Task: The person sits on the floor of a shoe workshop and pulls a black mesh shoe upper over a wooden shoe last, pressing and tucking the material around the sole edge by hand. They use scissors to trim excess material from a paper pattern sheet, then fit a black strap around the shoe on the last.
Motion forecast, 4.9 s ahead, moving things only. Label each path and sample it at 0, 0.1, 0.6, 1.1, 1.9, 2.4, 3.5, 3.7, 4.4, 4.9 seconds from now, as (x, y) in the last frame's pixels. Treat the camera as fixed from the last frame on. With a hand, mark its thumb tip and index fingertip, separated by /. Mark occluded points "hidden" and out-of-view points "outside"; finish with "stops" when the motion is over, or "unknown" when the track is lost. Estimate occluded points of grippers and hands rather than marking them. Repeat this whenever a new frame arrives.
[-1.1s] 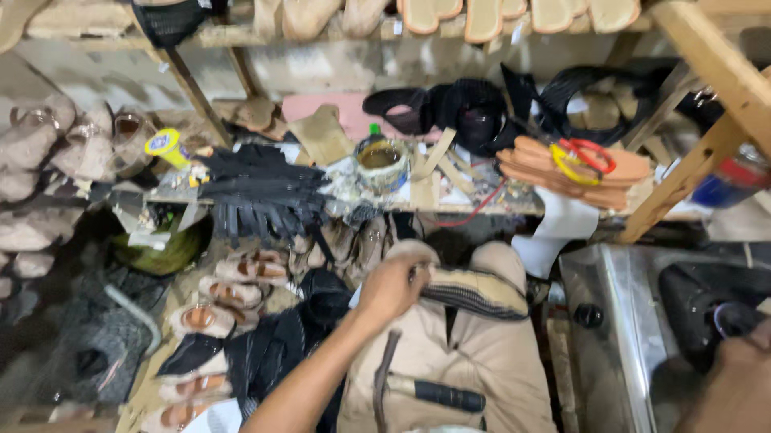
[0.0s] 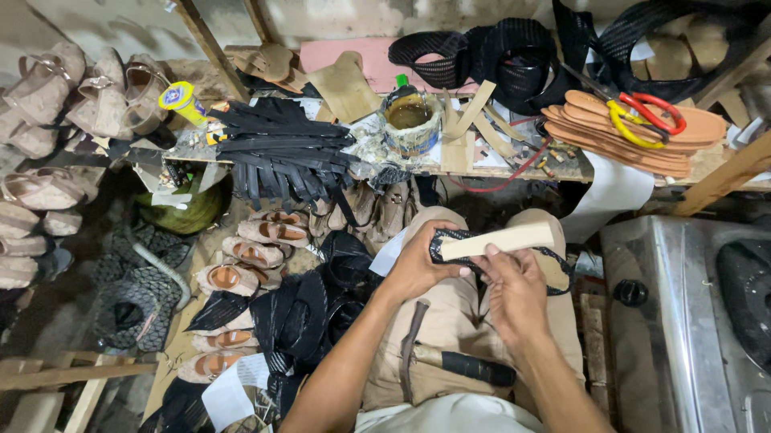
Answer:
black mesh shoe on wooden last: (500, 259) (501, 259) (490, 260) (499, 253) (495, 258) (503, 258) (430, 273) (434, 294) (393, 253) (425, 281)
beige cardboard strip: (496, 241) (497, 251) (488, 259) (493, 247) (483, 255) (500, 266) hidden hidden hidden hidden
black strap with silver buckle: hidden hidden hidden hidden hidden hidden hidden (338, 205) (345, 205) (363, 169)
left hand: (467, 273)/(454, 229) (469, 275)/(456, 230) (459, 248)/(452, 232) (455, 231)/(448, 219) (453, 247)/(445, 232) (462, 246)/(458, 232) (387, 255)/(398, 249) (350, 232)/(344, 226) (337, 210)/(339, 201) (346, 170)/(359, 158)
right hand: (495, 249)/(501, 243) (490, 254)/(499, 248) (526, 263)/(531, 277) (441, 370)/(438, 349) (505, 295)/(512, 272) (552, 270)/(547, 272) (422, 317)/(431, 258) (435, 311)/(431, 273) (391, 285)/(333, 267) (383, 189)/(375, 175)

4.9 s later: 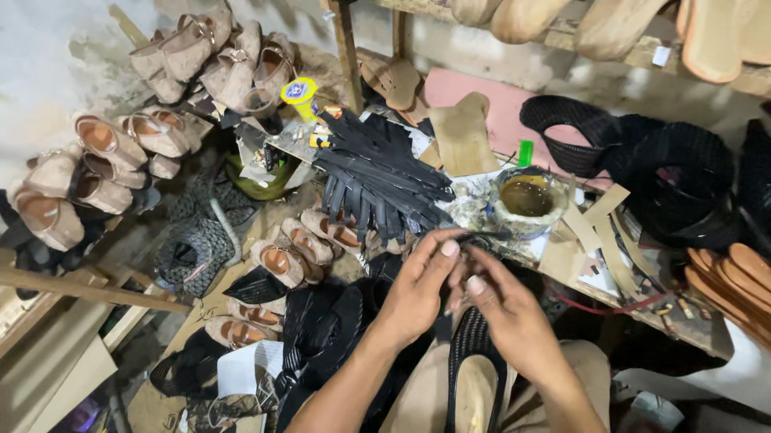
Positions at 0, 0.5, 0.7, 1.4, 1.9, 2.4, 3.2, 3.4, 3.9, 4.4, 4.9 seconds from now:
black mesh shoe on wooden last: (476, 379) (476, 379) (476, 379) (476, 379) (476, 379) (476, 379) (476, 379) (476, 379) (517, 411) outside outside
black strap with silver buckle: (464, 247) (471, 281) (463, 284) (443, 270) (506, 254) (575, 275) (545, 254) (587, 293) (552, 365) (519, 432) outside
scissors with red and yellow handles: outside outside outside outside outside (597, 380) outside outside outside stops
left hand: (448, 247)/(464, 234) (458, 231)/(467, 227) (439, 230)/(447, 222) (501, 281)/(506, 285) (565, 276)/(567, 259) (641, 316)/(638, 295) (622, 339)/(621, 313) (604, 379)/(608, 299) (548, 431)/(531, 334) (491, 416)/(504, 392) (451, 428)/(465, 401)
right hand: (478, 278)/(471, 252) (497, 331)/(487, 307) (478, 344)/(480, 322) (658, 318)/(650, 300) outside (574, 411)/(580, 373) outside outside outside outside outside

